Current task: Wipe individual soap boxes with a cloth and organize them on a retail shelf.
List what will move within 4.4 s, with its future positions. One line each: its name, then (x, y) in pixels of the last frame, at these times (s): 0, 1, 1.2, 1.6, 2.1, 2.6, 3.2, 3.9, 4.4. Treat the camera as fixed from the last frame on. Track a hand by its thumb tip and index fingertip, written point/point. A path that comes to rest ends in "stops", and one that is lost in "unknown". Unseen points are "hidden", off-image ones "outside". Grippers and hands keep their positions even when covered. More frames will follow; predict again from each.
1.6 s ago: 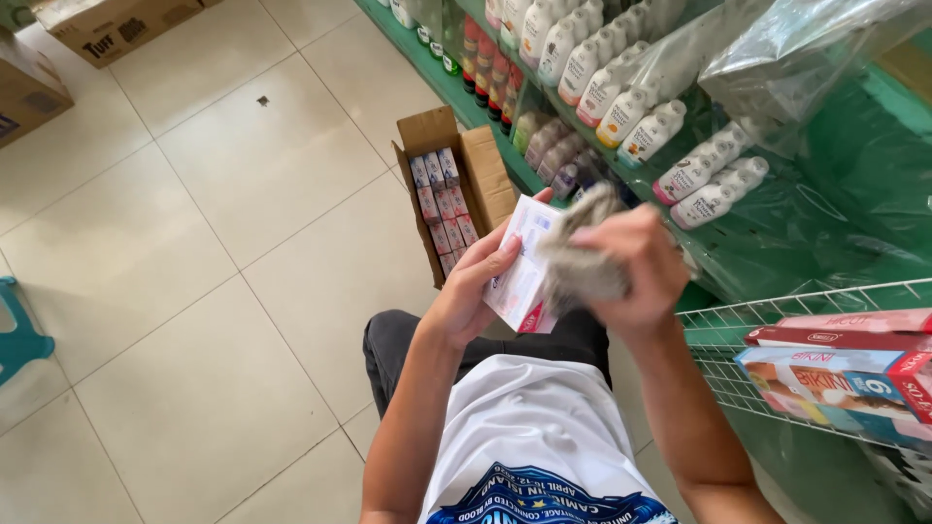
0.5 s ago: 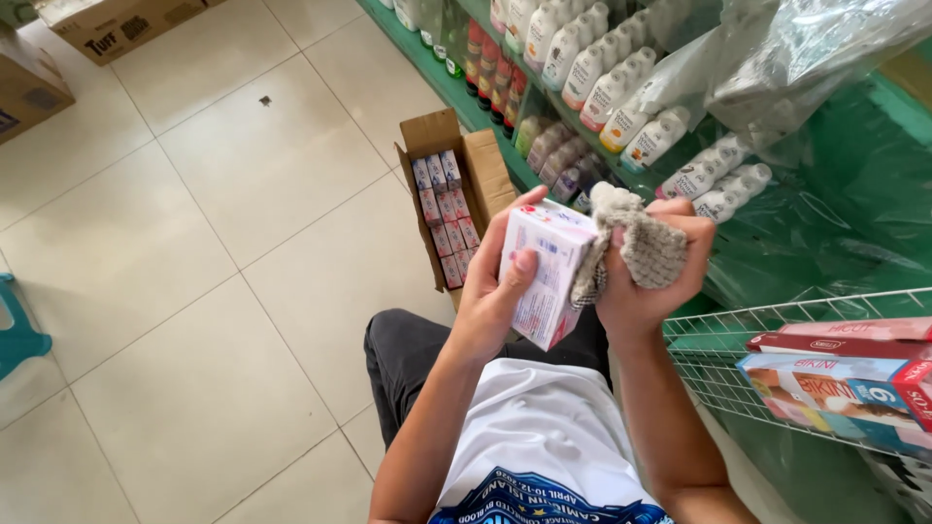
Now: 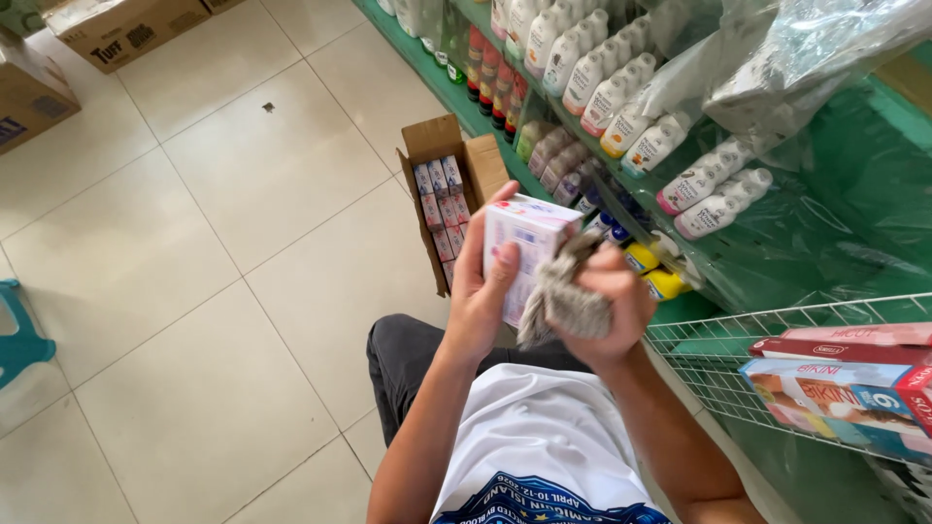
pink Check soap box: (529, 255) (542, 266) (528, 253) (557, 269) (530, 232) (567, 272) (522, 234) (519, 246) (532, 270)
gray knitted cloth: (564, 294) (610, 247) (578, 288) (632, 246) (560, 304) (634, 243) (557, 271) (561, 276) (593, 247)
left hand: (512, 243)/(505, 182) (523, 233)/(539, 187) (491, 222)/(517, 177) (539, 238)/(554, 187) (503, 225)/(492, 175) (565, 250)/(558, 193) (499, 218)/(502, 171) (503, 231)/(492, 177) (523, 246)/(521, 188)
right hand: (530, 291)/(571, 279) (583, 233)/(624, 231) (541, 274)/(582, 275) (602, 230)/(650, 235) (529, 292)/(566, 297) (608, 223)/(645, 228) (527, 281)/(563, 261) (533, 280)/(564, 254) (565, 243)/(605, 224)

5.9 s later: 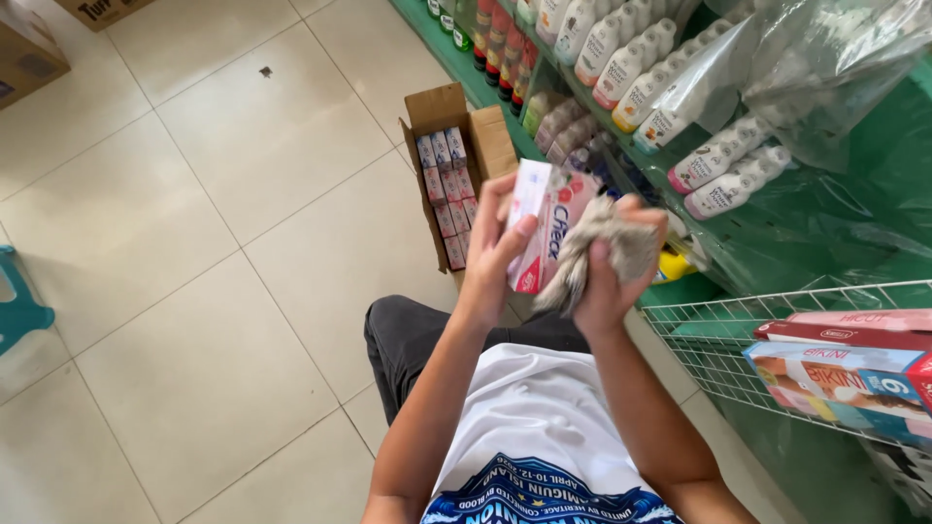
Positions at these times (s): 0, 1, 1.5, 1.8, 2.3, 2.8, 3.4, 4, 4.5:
pink Check soap box: (549, 227) (558, 260) (551, 249) (556, 253) (561, 263) (539, 242) (542, 228) (528, 216) (501, 203)
gray knitted cloth: (600, 250) (633, 200) (615, 241) (633, 234) (650, 224) (602, 233) (606, 215) (592, 237) (579, 252)
left hand: (530, 222)/(523, 181) (551, 263)/(554, 180) (559, 265)/(548, 176) (565, 274)/(553, 176) (568, 281)/(563, 182) (516, 232)/(531, 163) (520, 213)/(530, 143) (492, 203)/(504, 136) (445, 200)/(454, 136)
right hand: (592, 241)/(626, 218) (615, 176)/(648, 190) (589, 218)/(628, 218) (603, 215)/(649, 210) (624, 201)/(678, 193) (578, 213)/(613, 219) (579, 194)/(607, 200) (572, 211)/(596, 226) (564, 230)/(587, 241)

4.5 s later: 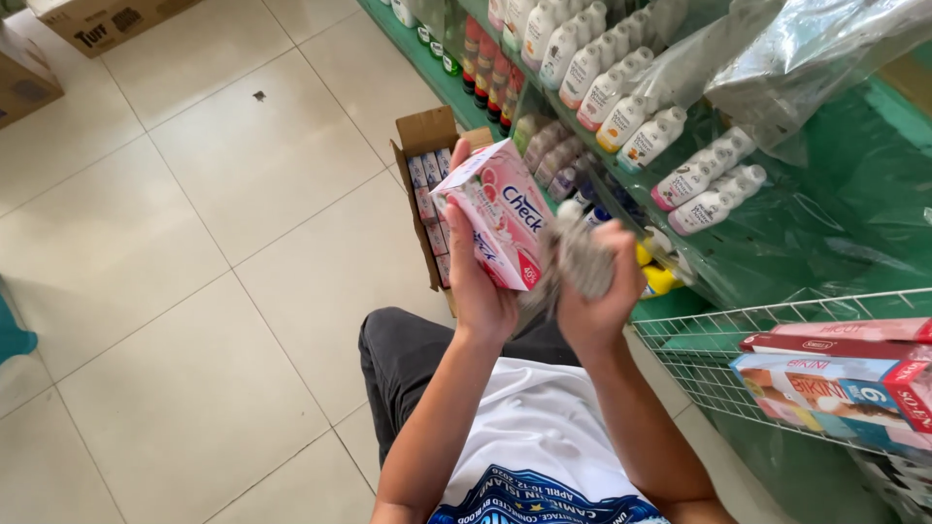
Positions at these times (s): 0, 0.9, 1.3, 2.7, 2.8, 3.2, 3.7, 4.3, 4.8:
pink Check soap box: (498, 214) (505, 210) (529, 239) (536, 239) (517, 224) (573, 217) (576, 255) (560, 252) (549, 243)
gray knitted cloth: (574, 262) (547, 283) (579, 234) (591, 265) (557, 299) (583, 287) (634, 225) (623, 228) (579, 270)
left hand: (444, 211)/(452, 149) (453, 209)/(470, 142) (494, 217)/(519, 160) (516, 245)/(523, 172) (483, 233)/(498, 170) (562, 223)/(593, 217) (618, 331)/(591, 201) (586, 296)/(578, 193) (591, 295)/(570, 190)
right hand: (560, 240)/(582, 251) (531, 260)/(558, 254) (559, 222)/(587, 216) (566, 249)/(597, 244) (536, 284)/(563, 287) (563, 272)/(603, 274) (605, 206)/(629, 198) (619, 192)/(623, 204) (565, 244)/(577, 248)

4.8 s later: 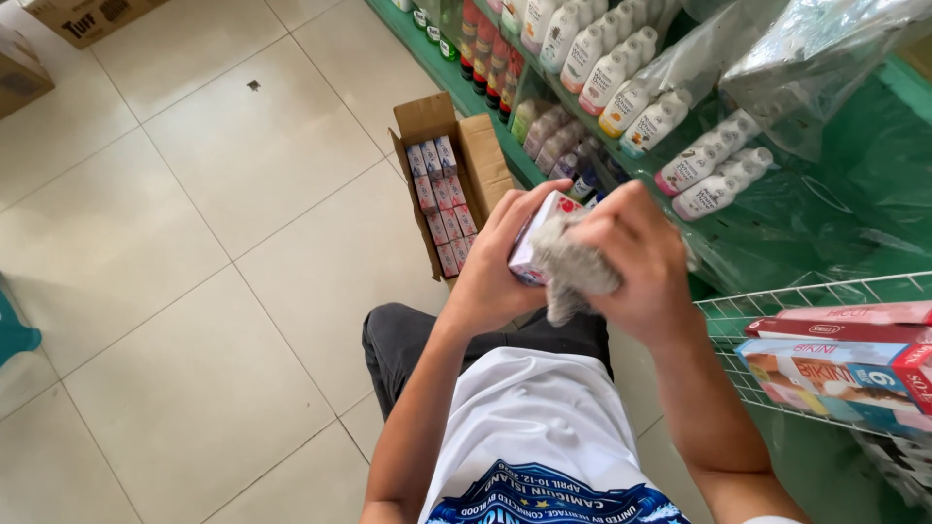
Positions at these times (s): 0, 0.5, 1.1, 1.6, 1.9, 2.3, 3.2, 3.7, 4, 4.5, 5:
pink Check soap box: (542, 237) (554, 260) (572, 266) (554, 279) (580, 259) (521, 229) (538, 219) (537, 227) (540, 240) (512, 222) (525, 238)
gray knitted cloth: (572, 265) (590, 233) (605, 199) (584, 251) (647, 172) (582, 275) (572, 251) (568, 263) (583, 245) (549, 274) (581, 259)
left hand: (584, 289)/(562, 184) (581, 296)/(571, 212) (582, 298)/(577, 215) (589, 291)/(572, 226) (591, 312)/(589, 197) (493, 209)/(503, 155) (528, 206)/(523, 148) (533, 214)/(529, 156) (537, 220)/(526, 162) (494, 200)/(490, 152) (498, 206)/(509, 160)
right hand: (558, 239)/(570, 243) (580, 210)/(590, 205) (568, 205)/(606, 180) (567, 220)/(582, 223) (608, 159)/(643, 158) (554, 261)/(586, 250) (550, 229)/(575, 230) (542, 243)/(571, 239) (550, 223)/(583, 223) (514, 260)/(548, 254) (555, 243)/(579, 246)

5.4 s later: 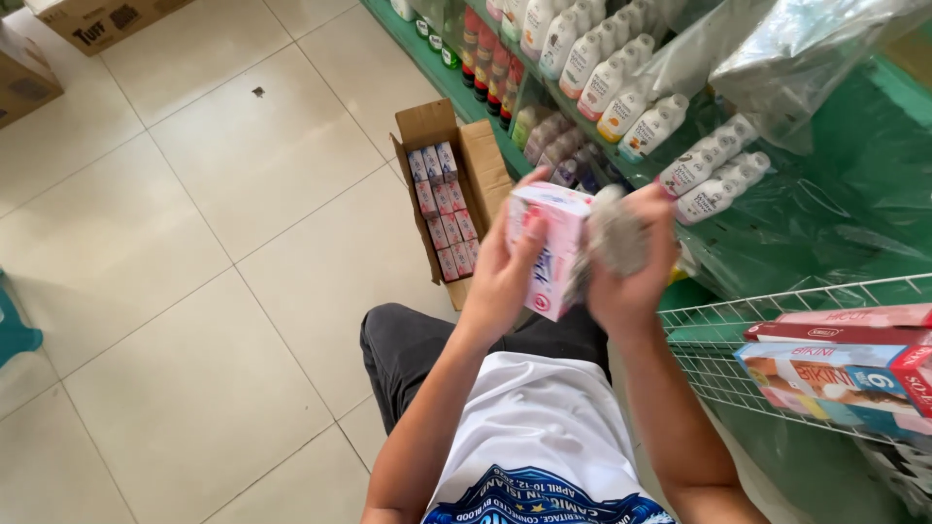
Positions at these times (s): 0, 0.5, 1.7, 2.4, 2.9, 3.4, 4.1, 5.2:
pink Check soap box: (549, 249) (545, 246) (505, 218) (543, 234) (513, 217) (497, 216) (560, 257) (531, 213)
gray knitted cloth: (612, 237) (602, 240) (572, 265) (578, 254) (542, 275) (532, 283) (613, 224) (620, 205)
left hand: (543, 221)/(543, 168) (531, 217)/(539, 160) (463, 192)/(486, 148) (524, 200)/(538, 154) (492, 200)/(500, 152) (469, 200)/(472, 153) (562, 230)/(556, 176) (503, 214)/(497, 201)
right hand: (584, 217)/(616, 219) (574, 222)/(604, 219) (531, 256)/(568, 252) (566, 249)/(575, 236) (515, 278)/(535, 252) (506, 287)/(527, 269) (588, 210)/(616, 202) (598, 200)/(627, 195)

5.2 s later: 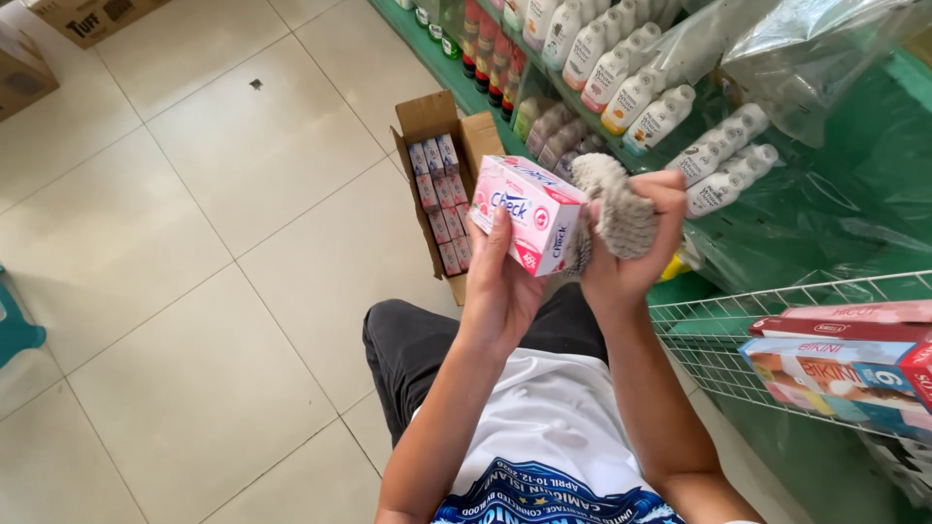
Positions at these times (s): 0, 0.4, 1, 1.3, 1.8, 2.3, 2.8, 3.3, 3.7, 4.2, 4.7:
pink Check soap box: (527, 214) (529, 211) (509, 196) (527, 224) (526, 252) (517, 209) (534, 250) (540, 257) (533, 260) (517, 252) (546, 264)
gray knitted cloth: (616, 207) (608, 217) (613, 191) (594, 215) (577, 179) (512, 266) (594, 189) (599, 199) (593, 207) (563, 256) (602, 202)
left hand: (499, 215)/(493, 202) (508, 213)/(499, 198) (482, 205)/(464, 184) (490, 211)/(487, 162) (514, 235)/(535, 150) (493, 223)/(526, 145) (520, 243)/(550, 159) (522, 252)/(555, 172) (510, 254)/(550, 167) (499, 248)/(541, 159) (532, 266)/(553, 180)
right hand: (594, 202)/(623, 196) (584, 201)/(617, 202) (596, 167)/(645, 147) (573, 229)/(589, 211) (566, 234)/(555, 203) (498, 309)/(488, 286) (583, 228)/(568, 197) (598, 212)/(582, 188) (588, 230)/(582, 193) (539, 296)/(532, 262) (607, 227)/(585, 190)

